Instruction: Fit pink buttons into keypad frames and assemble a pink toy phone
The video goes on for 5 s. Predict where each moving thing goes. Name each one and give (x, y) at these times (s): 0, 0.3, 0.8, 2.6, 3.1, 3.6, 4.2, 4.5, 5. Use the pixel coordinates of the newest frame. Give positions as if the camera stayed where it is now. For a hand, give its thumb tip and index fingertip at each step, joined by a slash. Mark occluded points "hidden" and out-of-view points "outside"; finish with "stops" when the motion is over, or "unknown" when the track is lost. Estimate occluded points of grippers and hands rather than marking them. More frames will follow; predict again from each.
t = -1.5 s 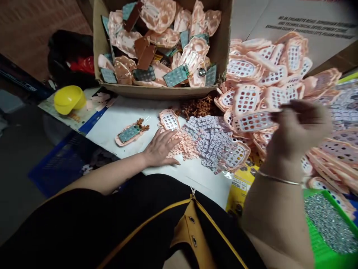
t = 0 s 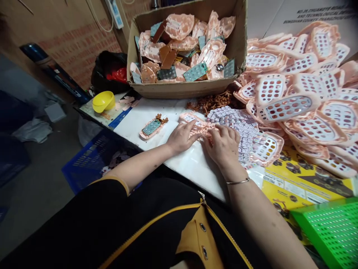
pink toy phone keypad frame: (285, 109) (285, 109) (285, 109) (288, 98) (272, 77) (275, 84) (271, 92) stops
pink toy phone keypad frame: (266, 149) (266, 149) (266, 149) (266, 149) (266, 149) (266, 149) (266, 149) (270, 142) (258, 142)
pink phone shell with green circuit board and antlers: (152, 129) (154, 126) (163, 120) stops
heap of small pink buttons: (204, 130) (195, 128) stops
pile of pink keypad frames: (302, 90) (302, 90) (302, 90) (313, 80) (307, 71) (309, 73) (307, 81) stops
left hand: (201, 135)/(196, 121) (160, 131)/(150, 115) (168, 126)/(157, 112) (309, 131)/(307, 135) (291, 107)/(299, 104) (285, 121)/(293, 115) (263, 170)/(261, 170) (252, 162)/(260, 157) (241, 117)/(250, 135)
right hand: (205, 136)/(208, 132) (178, 157)/(177, 149) (206, 137)/(207, 132) outside (342, 107)/(355, 103) (312, 136)/(312, 133) (278, 152)/(271, 151) (290, 154)/(282, 153) (272, 158)/(265, 152)

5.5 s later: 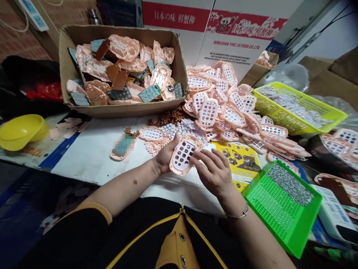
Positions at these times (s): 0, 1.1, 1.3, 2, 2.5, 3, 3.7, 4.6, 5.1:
pink toy phone keypad frame: (183, 155) (169, 138) (175, 143) (179, 148) (182, 151) (174, 140) (173, 142) (170, 147) (171, 147)
white keypad button sheet: hidden hidden hidden hidden hidden hidden (206, 140) (178, 145) (179, 146)
left hand: (176, 132)/(198, 148) (157, 122)/(176, 125) (166, 129)/(181, 130) (168, 131)/(186, 135) (176, 141)/(194, 147) (164, 128)/(180, 127) (166, 136)/(182, 129) (169, 141)/(190, 146) (169, 142)/(193, 144)
right hand: (196, 164)/(188, 161) (194, 166)/(194, 168) (200, 170)/(198, 170) (203, 174)/(197, 170) (181, 173)/(180, 167) (203, 151)/(202, 141) (214, 136)/(213, 137) (188, 160)/(180, 156) (185, 161)/(178, 157)

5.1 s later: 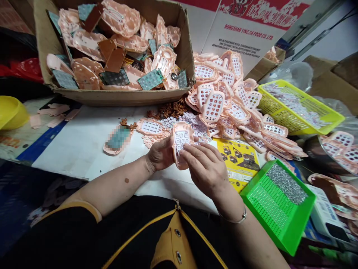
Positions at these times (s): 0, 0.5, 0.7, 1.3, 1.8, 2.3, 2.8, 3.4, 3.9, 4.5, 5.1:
pink toy phone keypad frame: (182, 144) (198, 139) (242, 150) (248, 159) (251, 164) (244, 165) stops
pink toy phone keypad frame: hidden hidden hidden hidden (236, 142) (234, 139) (233, 141) (173, 132) (185, 143) (187, 142) (189, 143)
white keypad button sheet: (182, 141) (192, 139) (238, 149) (243, 159) (247, 166) hidden hidden (244, 165) stops
left hand: (172, 137)/(197, 139) (173, 131)/(196, 135) (176, 131)/(193, 132) (171, 126)/(185, 127) (176, 127)/(187, 129) (176, 126)/(187, 129) (190, 144)/(193, 133) (168, 124)/(180, 118) (176, 136)/(190, 131) (178, 139)/(191, 135) (179, 144)/(192, 137)
right hand: (187, 158)/(180, 154) (198, 165)/(191, 153) (234, 158)/(232, 155) (228, 138)/(230, 143) (244, 179)/(240, 183) (228, 147)/(233, 150) (234, 151)/(232, 154) (187, 159)/(187, 162) (197, 164)/(191, 158) (179, 172)/(182, 160) (181, 173)/(181, 162)

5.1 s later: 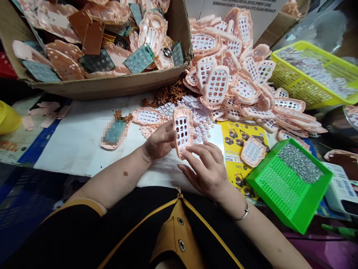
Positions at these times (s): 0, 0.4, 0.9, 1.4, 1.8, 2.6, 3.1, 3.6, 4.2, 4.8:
pink toy phone keypad frame: (183, 132) (180, 128) (175, 122) (176, 125) (179, 127) (190, 145) (184, 136) (181, 136) (182, 135) (259, 126)
white keypad button sheet: hidden hidden (209, 127) (219, 120) (209, 130) (205, 134) (186, 132) (184, 135) (183, 133) (249, 126)
left hand: (176, 133)/(191, 123) (170, 124)/(190, 115) (168, 119)/(184, 109) (169, 122)/(185, 112) (172, 125)/(186, 115) (183, 145)/(199, 138) (177, 131)/(188, 130) (177, 133)/(190, 132) (177, 135)/(195, 131) (181, 126)/(198, 122)
right hand: (182, 163)/(181, 152) (203, 150)/(204, 137) (216, 119)/(218, 122) (220, 123)/(223, 127) (224, 126)/(224, 128) (209, 127)/(207, 123) (197, 144)/(190, 142) (190, 157)/(184, 149) (179, 161)/(180, 139) (241, 147)/(239, 136)

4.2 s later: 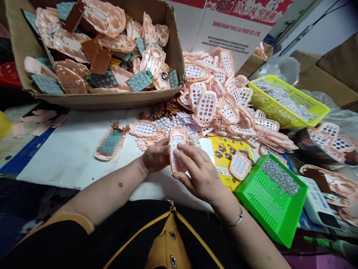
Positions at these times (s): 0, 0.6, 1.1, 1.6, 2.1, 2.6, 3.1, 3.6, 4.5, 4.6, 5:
pink toy phone keypad frame: (206, 107) (206, 107) (206, 107) (208, 104) (175, 147) (167, 140) (170, 140) (171, 141) (164, 133) (162, 132) (168, 137)
pink toy phone keypad frame: (178, 149) (234, 143) (237, 162) stops
white keypad button sheet: (178, 147) (238, 143) (239, 151) (239, 158) (240, 164) stops
white keypad button sheet: hidden hidden hidden hidden hidden hidden hidden hidden (188, 146) (192, 145) (203, 143)
left hand: (173, 149)/(189, 146) (177, 141)/(192, 137) (176, 140)/(189, 136) (174, 139)/(186, 135) (166, 125)/(189, 134) (161, 122)/(177, 121) (163, 123)/(177, 123) (165, 129)/(182, 130) (151, 116)/(167, 115) (151, 115)/(166, 114) (160, 121)/(173, 121)
right hand: (174, 173)/(175, 152) (230, 161)/(227, 151) (232, 153)/(234, 155) (206, 107)/(210, 106) (192, 157)/(181, 151) (182, 164)/(184, 168) (188, 158)/(180, 155) (180, 159)/(175, 156) (194, 155)/(187, 150) (200, 150)/(194, 145) (213, 145)/(214, 145)

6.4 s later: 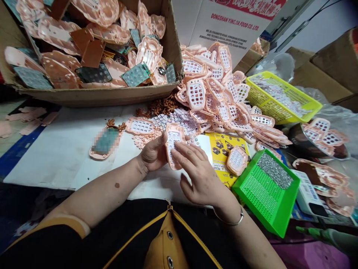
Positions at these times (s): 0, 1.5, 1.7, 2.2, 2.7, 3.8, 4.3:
pink toy phone keypad frame: (175, 146) hidden hidden (236, 159) stops
pink toy phone keypad frame: (196, 94) (197, 93) (201, 97) (156, 129) (160, 133) (168, 143) (156, 127)
white keypad button sheet: (175, 143) hidden hidden (236, 159) stops
left hand: (166, 130)/(186, 138) (163, 124)/(177, 127) (168, 128)/(172, 120) (152, 115)/(159, 116) (152, 117)/(164, 114) (163, 125)/(180, 126) (144, 113)/(158, 108)
right hand: (181, 173)/(168, 152) (198, 100)/(201, 99) (200, 104)/(204, 102) (180, 149)/(180, 149) (181, 153)/(183, 150) (171, 169)/(168, 161) (192, 147)/(191, 145)

